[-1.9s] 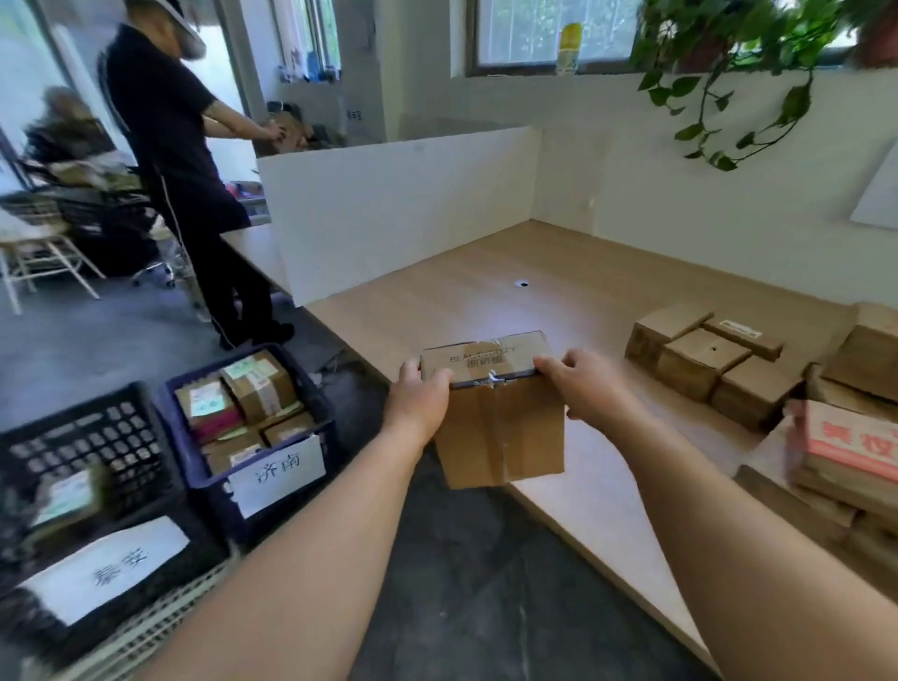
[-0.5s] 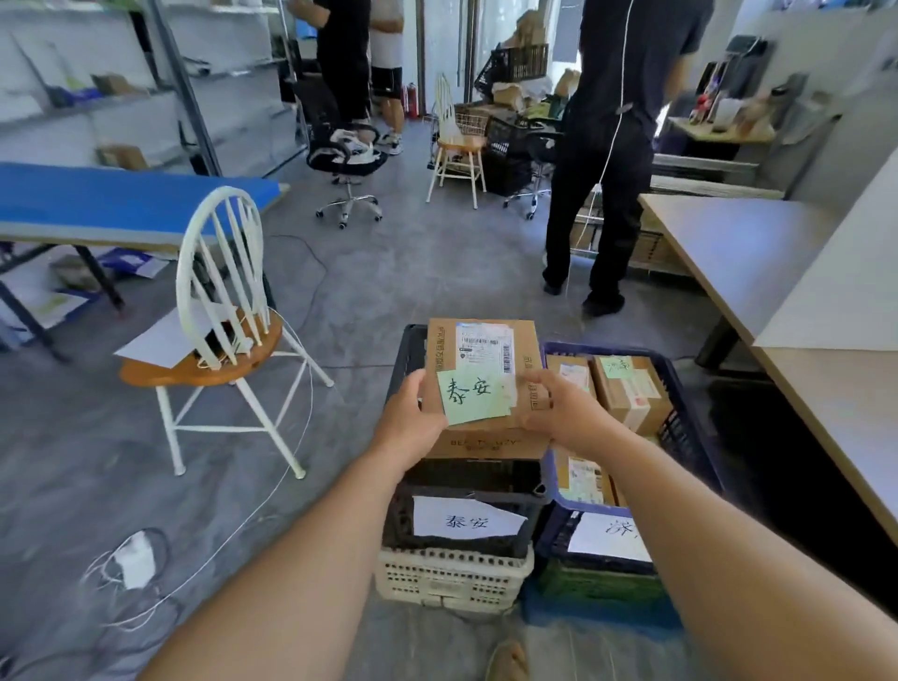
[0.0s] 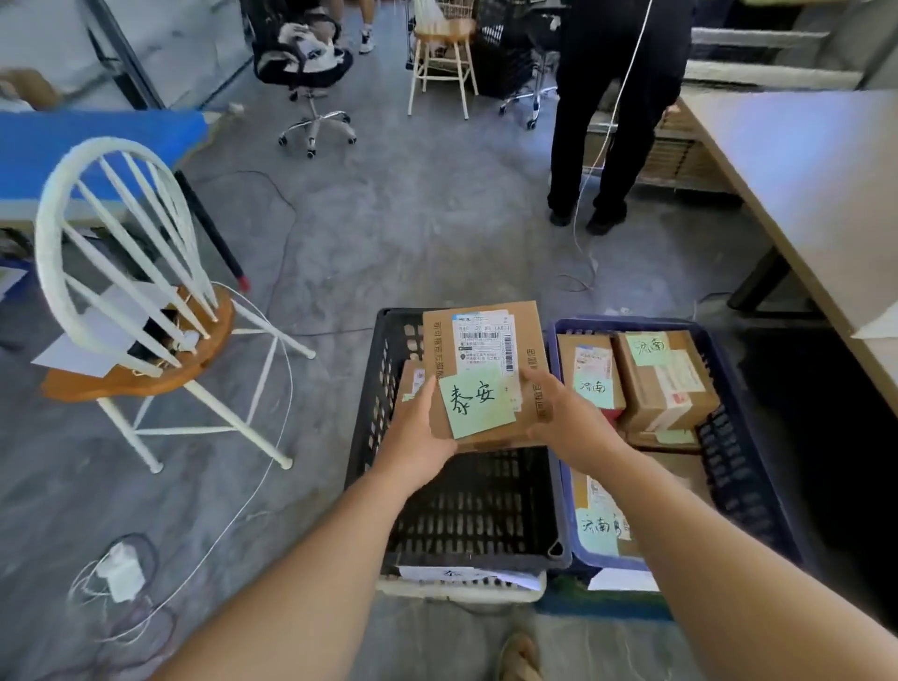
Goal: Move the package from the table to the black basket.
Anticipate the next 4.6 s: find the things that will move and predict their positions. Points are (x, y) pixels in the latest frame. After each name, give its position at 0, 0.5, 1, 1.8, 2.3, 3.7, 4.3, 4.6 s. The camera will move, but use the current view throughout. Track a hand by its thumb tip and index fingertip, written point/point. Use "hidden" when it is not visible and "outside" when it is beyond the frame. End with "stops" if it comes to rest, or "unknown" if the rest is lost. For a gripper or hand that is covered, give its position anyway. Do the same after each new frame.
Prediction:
brown cardboard box with green note: (484, 376) (486, 394) (484, 392) (483, 402) (483, 406) (483, 406) hidden hidden
left hand: (460, 442)/(439, 367) (454, 436)/(442, 381) (459, 431)/(452, 388) (451, 433)/(451, 412) (460, 452)/(450, 408) outside unknown
right hand: (529, 426)/(524, 363) (517, 436)/(515, 387) (514, 420)/(516, 385) (497, 437)/(508, 409) (484, 440)/(501, 417) unknown

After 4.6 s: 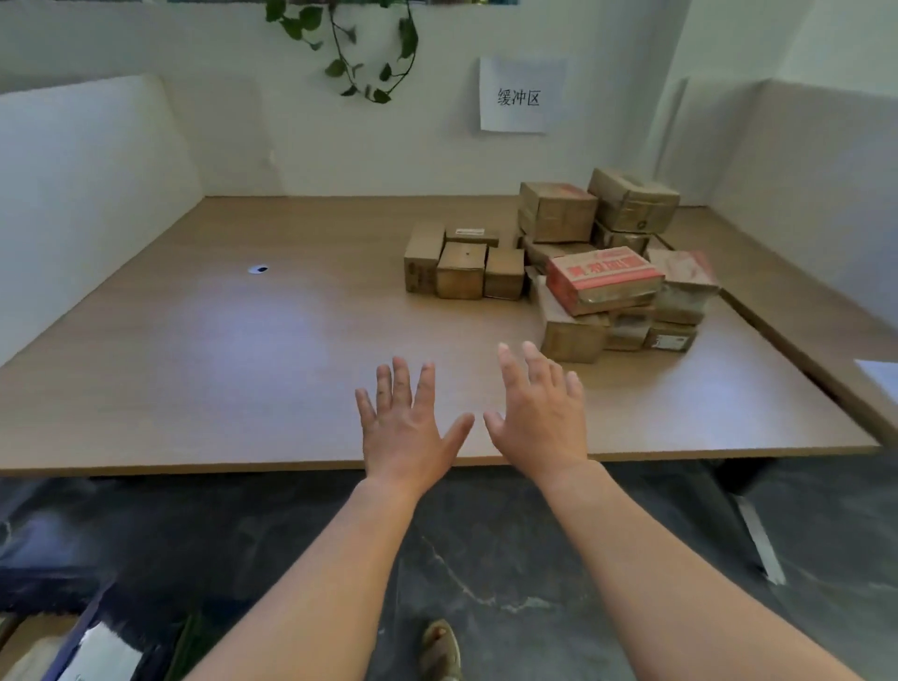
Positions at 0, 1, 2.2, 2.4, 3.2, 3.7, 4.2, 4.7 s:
cardboard box with printed barcode and pink note: (634, 201) (634, 201) (631, 198) (631, 194) (598, 177) (503, 232) (353, 357) (123, 543)
left hand: (467, 408)/(422, 351) (599, 253)/(572, 219) (637, 189)/(606, 169) (634, 191)/(604, 171) (587, 191)/(554, 151) (496, 191)/(448, 207) (276, 327)/(230, 355) (45, 626)/outside
right hand: (482, 408)/(504, 337) (609, 261)/(628, 228) (650, 190)/(654, 184) (650, 189)/(659, 174) (617, 184)/(625, 163) (509, 207)/(512, 202) (365, 277)/(365, 300) (173, 482)/(105, 416)

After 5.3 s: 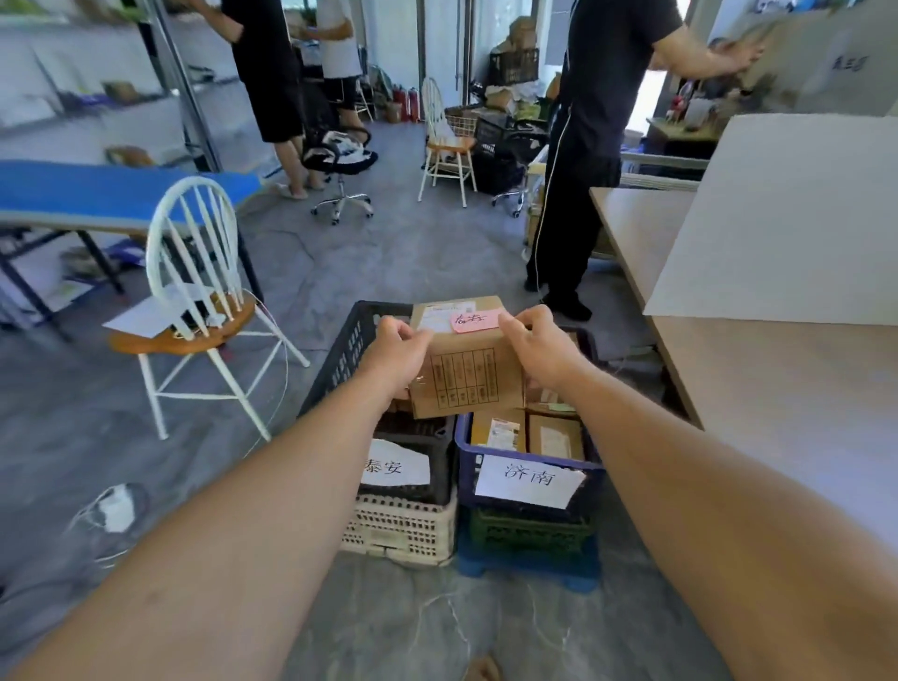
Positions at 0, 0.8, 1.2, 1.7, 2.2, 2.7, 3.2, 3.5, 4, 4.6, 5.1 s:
cardboard box with printed barcode and pink note: (464, 357) (401, 261) (366, 288) (362, 367) (363, 405) (362, 406) (362, 419) (362, 419) hidden hidden hidden
left hand: (426, 327)/(416, 336) (384, 313)/(367, 262) (352, 333)/(351, 291) (339, 401)/(348, 364) (338, 432)/(348, 406) (348, 425)/(358, 413) (382, 358)/(384, 338) (418, 329)/(422, 311) (539, 345)/(550, 313) outside outside
right hand: (503, 312)/(513, 321) (434, 306)/(428, 267) (394, 329)/(393, 302) (377, 399)/(383, 380) (376, 435)/(379, 414) (381, 435)/(382, 417) (404, 363)/(418, 342) (429, 333)/(456, 316) (554, 360)/(611, 332) outside unknown

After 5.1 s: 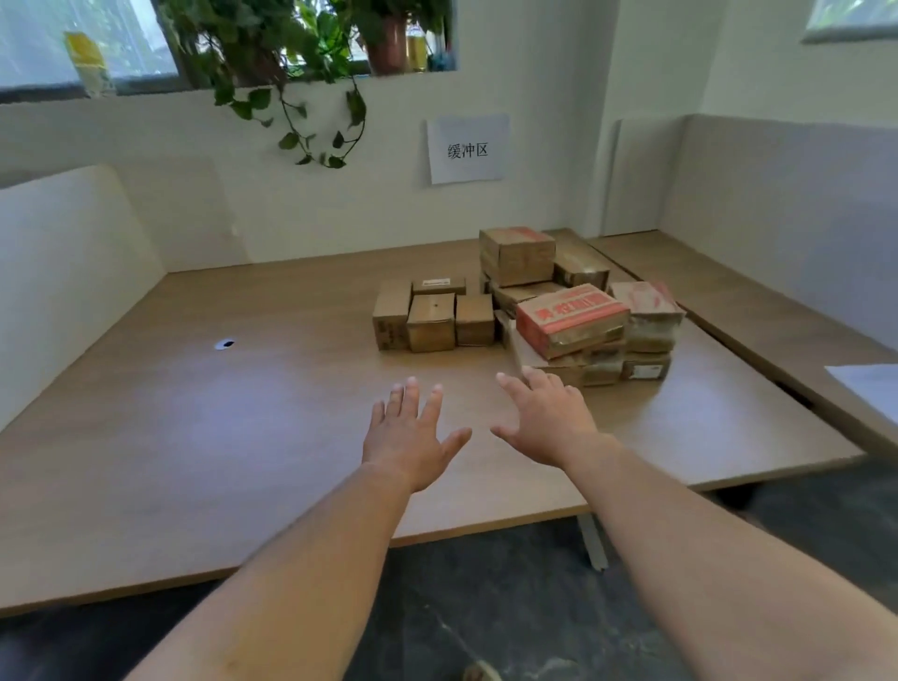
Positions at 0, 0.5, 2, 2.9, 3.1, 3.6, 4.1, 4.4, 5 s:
cardboard box with red stripe and pink note: (516, 256) (516, 256) (511, 231) (481, 250) (460, 285) (394, 346) (140, 554) outside outside
left hand: (466, 425)/(437, 377) (526, 301)/(502, 273) (509, 259)/(476, 239) (463, 278)/(426, 248) (438, 290)/(407, 288) (328, 334)/(307, 350) (70, 609)/outside outside unknown
right hand: (490, 418)/(499, 364) (554, 306)/(561, 270) (531, 258)/(533, 246) (491, 253)/(493, 233) (459, 273)/(462, 270) (383, 289)/(393, 317) (185, 496)/(130, 462) outside outside

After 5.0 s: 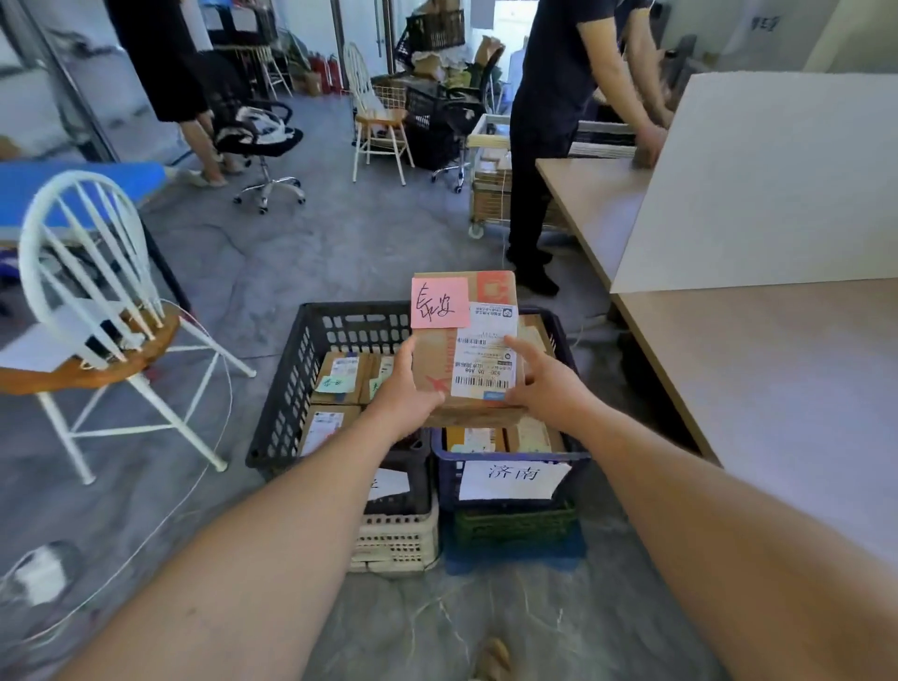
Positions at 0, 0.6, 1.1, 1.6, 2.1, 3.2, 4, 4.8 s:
cardboard box with red stripe and pink note: (466, 345) (395, 312) (369, 357) (375, 396) (380, 425) stops
left hand: (446, 394)/(417, 334) (378, 357)/(351, 311) (355, 395)/(345, 359) (359, 434)/(359, 400) (362, 460)/(364, 430) (388, 340)/(394, 307) (666, 419)/(679, 364) outside
right hand: (505, 395)/(504, 334) (428, 353)/(421, 311) (401, 388)/(397, 356) (402, 422)/(400, 395) (387, 440)/(394, 438) (431, 348)/(438, 322) (704, 439)/(777, 412) outside

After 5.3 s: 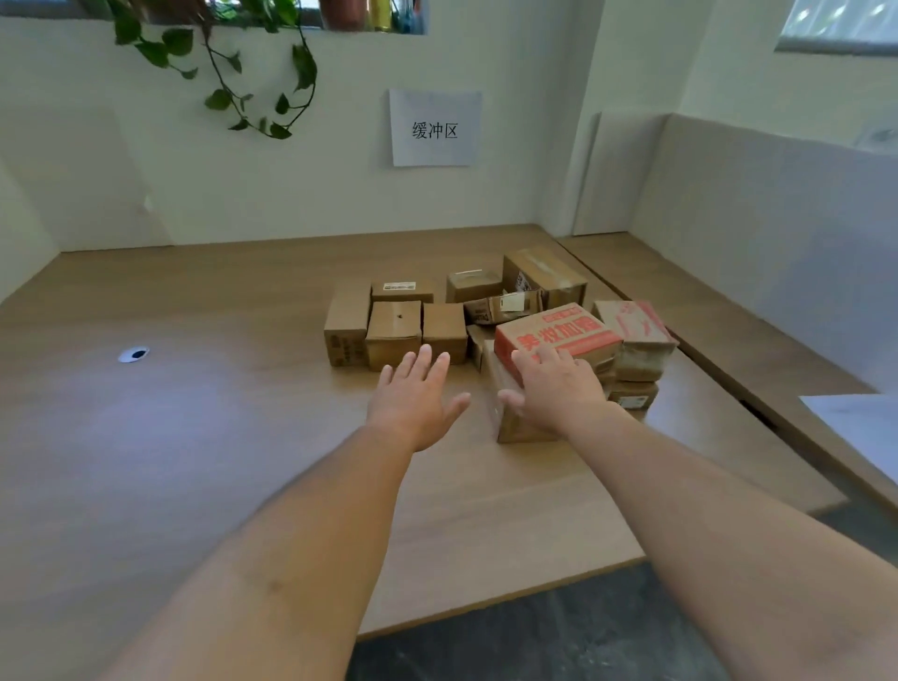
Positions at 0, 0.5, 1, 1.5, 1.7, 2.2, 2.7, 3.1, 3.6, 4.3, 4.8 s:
flat box with large red Chinese lettering: (556, 341) (556, 341) (560, 340) (538, 330) (515, 338) (410, 406) (182, 592) outside hidden hidden hidden
left hand: (465, 390)/(443, 346) (536, 356)/(509, 321) (544, 347)/(507, 317) (521, 345)/(492, 327) (499, 344)/(471, 333) (348, 369)/(314, 410) (21, 670)/outside outside unknown
right hand: (501, 388)/(515, 357) (581, 358)/(591, 334) (589, 331)/(598, 318) (567, 331)/(573, 307) (539, 330)/(547, 309) (424, 344)/(433, 351) (227, 496)/(231, 479) outside outside unknown

